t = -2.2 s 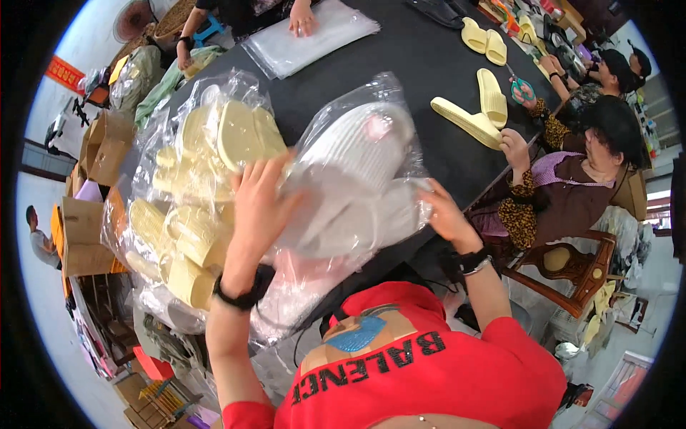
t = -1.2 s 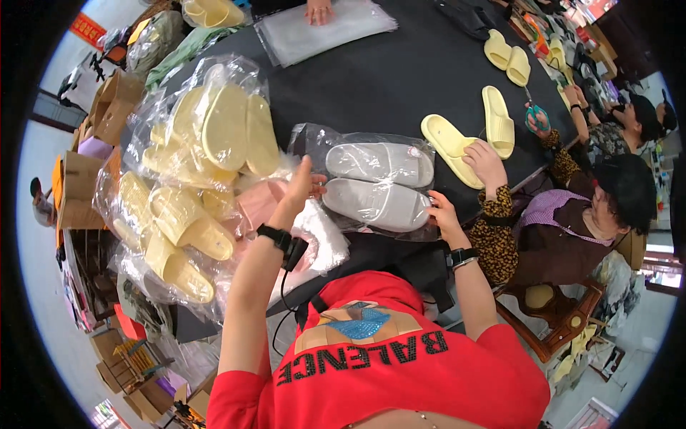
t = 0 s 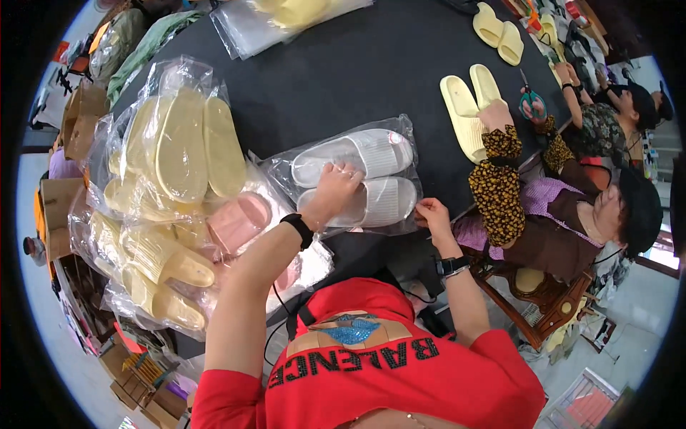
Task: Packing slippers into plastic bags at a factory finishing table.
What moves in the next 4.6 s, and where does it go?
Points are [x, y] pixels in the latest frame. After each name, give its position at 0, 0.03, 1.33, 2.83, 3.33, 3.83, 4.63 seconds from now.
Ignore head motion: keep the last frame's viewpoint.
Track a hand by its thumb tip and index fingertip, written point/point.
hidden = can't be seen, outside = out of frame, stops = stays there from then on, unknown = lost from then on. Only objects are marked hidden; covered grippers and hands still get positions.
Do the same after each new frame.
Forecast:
pair of light grey slippers: [356, 178] [355, 178] [219, 125] [313, 130] [357, 200] [353, 191] [354, 186]
clear plastic bag: [343, 178] [342, 178] [355, 169] [360, 192] [352, 171] [347, 177] [357, 173]
left hand: [355, 188]/[356, 178] [353, 186]/[354, 176] [218, 141]/[219, 127] [321, 139]/[322, 129] [359, 209]/[361, 200] [350, 199]/[349, 193] [348, 194]/[351, 188]
right hand: [418, 205]/[418, 203] [420, 206]/[421, 205] [386, 197]/[405, 173] [369, 247]/[367, 226] [424, 211]/[427, 196] [407, 224]/[421, 207] [413, 212]/[421, 192]

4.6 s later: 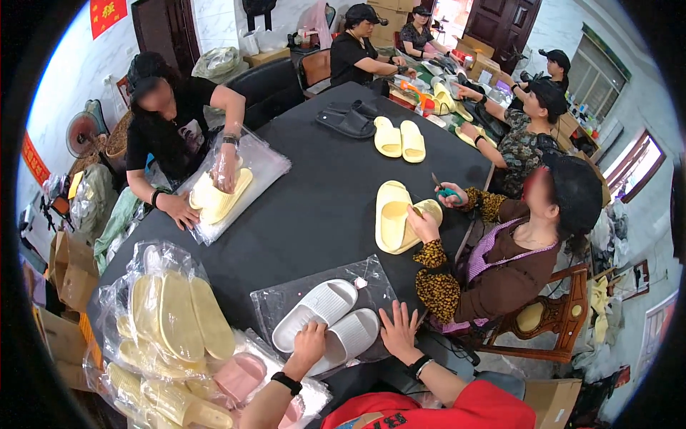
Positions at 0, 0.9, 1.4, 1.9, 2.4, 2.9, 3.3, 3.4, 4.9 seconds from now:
left hand: [324, 335]/[324, 329] [322, 336]/[322, 328] [321, 337]/[322, 328] [319, 327]/[317, 316] [322, 336]/[323, 327] [330, 334]/[325, 325] [330, 329]/[330, 321] [330, 329]/[330, 320] [306, 311]/[309, 305]

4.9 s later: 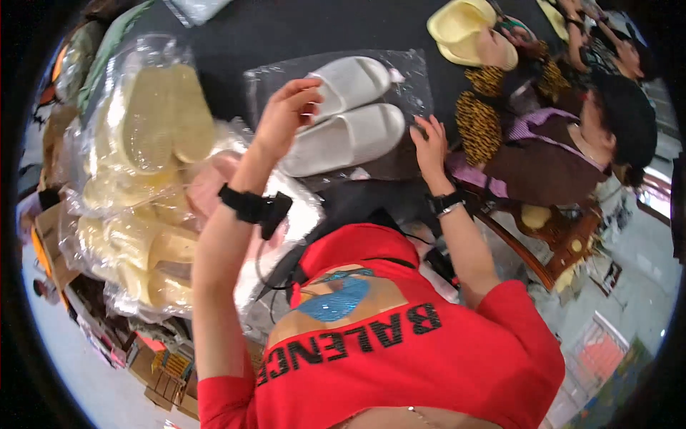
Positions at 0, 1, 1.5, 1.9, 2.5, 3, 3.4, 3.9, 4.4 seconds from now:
pair of light grey slippers: [341, 118] [339, 121] [332, 116] [335, 120] [311, 100] outside outside stops
bagged pair of yellow slippers: [168, 115] [168, 115] [168, 115] [168, 115] [168, 115] [168, 115] [168, 115] [164, 116] [183, 104]
left hand: [314, 93]/[319, 86] [341, 125]/[340, 115] [331, 121]/[333, 110] [331, 125]/[335, 115] [305, 104]/[308, 95] outside [334, 96]/[339, 80] [160, 169]/[153, 134] [165, 139]/[149, 126]
right hand: [411, 129]/[420, 114] [437, 108]/[422, 102] [494, 155]/[459, 76] [399, 126]/[413, 99] [388, 140]/[400, 119] [368, 163]/[396, 123] [380, 153]/[407, 115] [380, 148]/[405, 109] [380, 149]/[404, 109]

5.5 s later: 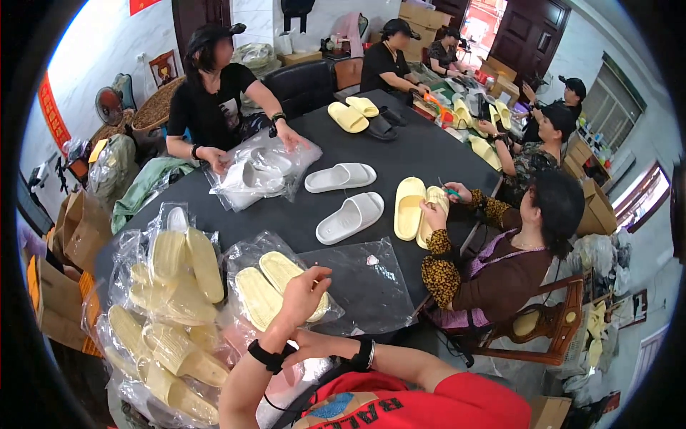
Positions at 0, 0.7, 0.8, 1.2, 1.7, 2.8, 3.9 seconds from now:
left hand: [328, 281]/[327, 272] [315, 279]/[319, 272] [313, 279]/[317, 272] [301, 267]/[303, 261] [247, 249]/[248, 242] [294, 249]/[300, 241] [287, 299]/[285, 292]
right hand: [286, 366]/[269, 341] [279, 361]/[267, 342] [276, 359]/[265, 342] [275, 350]/[265, 324] [276, 352]/[264, 334] [279, 354]/[268, 338] [270, 338]/[268, 336]

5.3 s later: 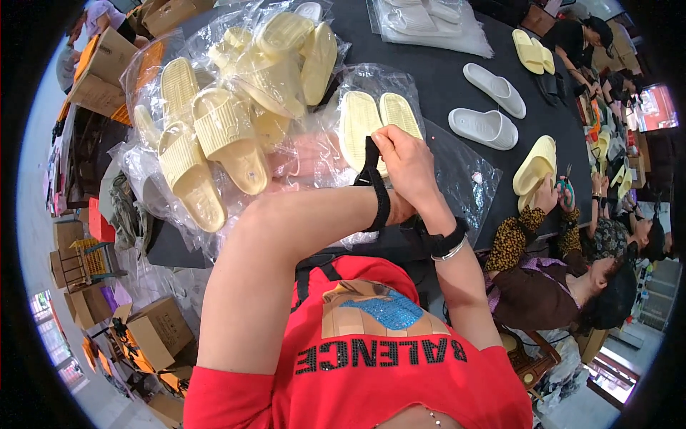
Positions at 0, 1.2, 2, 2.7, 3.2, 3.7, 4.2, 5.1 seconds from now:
left hand: [406, 171]/[424, 171] [422, 167]/[439, 165] [426, 182]/[443, 176] [422, 183]/[439, 173] [433, 171]/[448, 160] [433, 116]/[436, 111] [445, 141]/[448, 136] [421, 101]/[425, 97]
right hand: [378, 137]/[380, 138] [390, 143]/[390, 142] [373, 172]/[375, 163] [366, 209]/[370, 183] [389, 202]/[396, 166] [368, 177]/[357, 160] [372, 191]/[348, 165] [354, 197]/[365, 173]

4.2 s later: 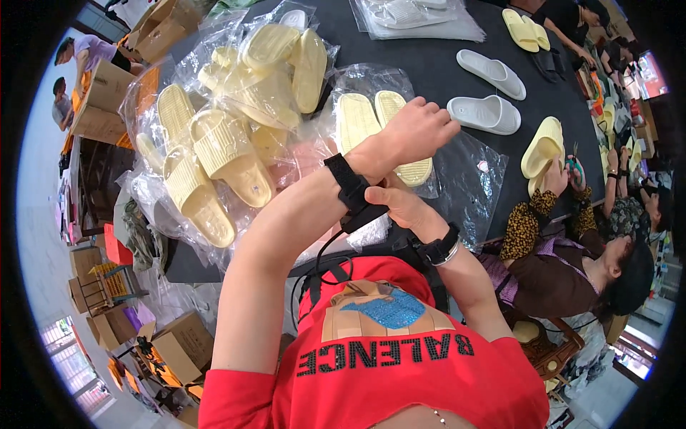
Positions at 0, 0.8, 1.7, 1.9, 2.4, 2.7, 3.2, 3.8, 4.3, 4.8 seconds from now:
left hand: [440, 133]/[442, 128] [410, 96]/[414, 91] [392, 116]/[397, 110] [394, 113]/[400, 106] [394, 110]/[397, 106] [395, 76]/[399, 69] [418, 48]/[426, 38] [396, 78]/[418, 65] [469, 226]/[481, 210] [478, 235]/[475, 215]
right hand: [367, 195]/[344, 170] [351, 202]/[360, 176] [338, 203]/[349, 179] [340, 204]/[353, 179] [332, 212]/[342, 189] [358, 200]/[373, 162] [332, 215]/[331, 178] [501, 142]/[461, 97] [553, 137]/[536, 113] [529, 129]/[529, 123]

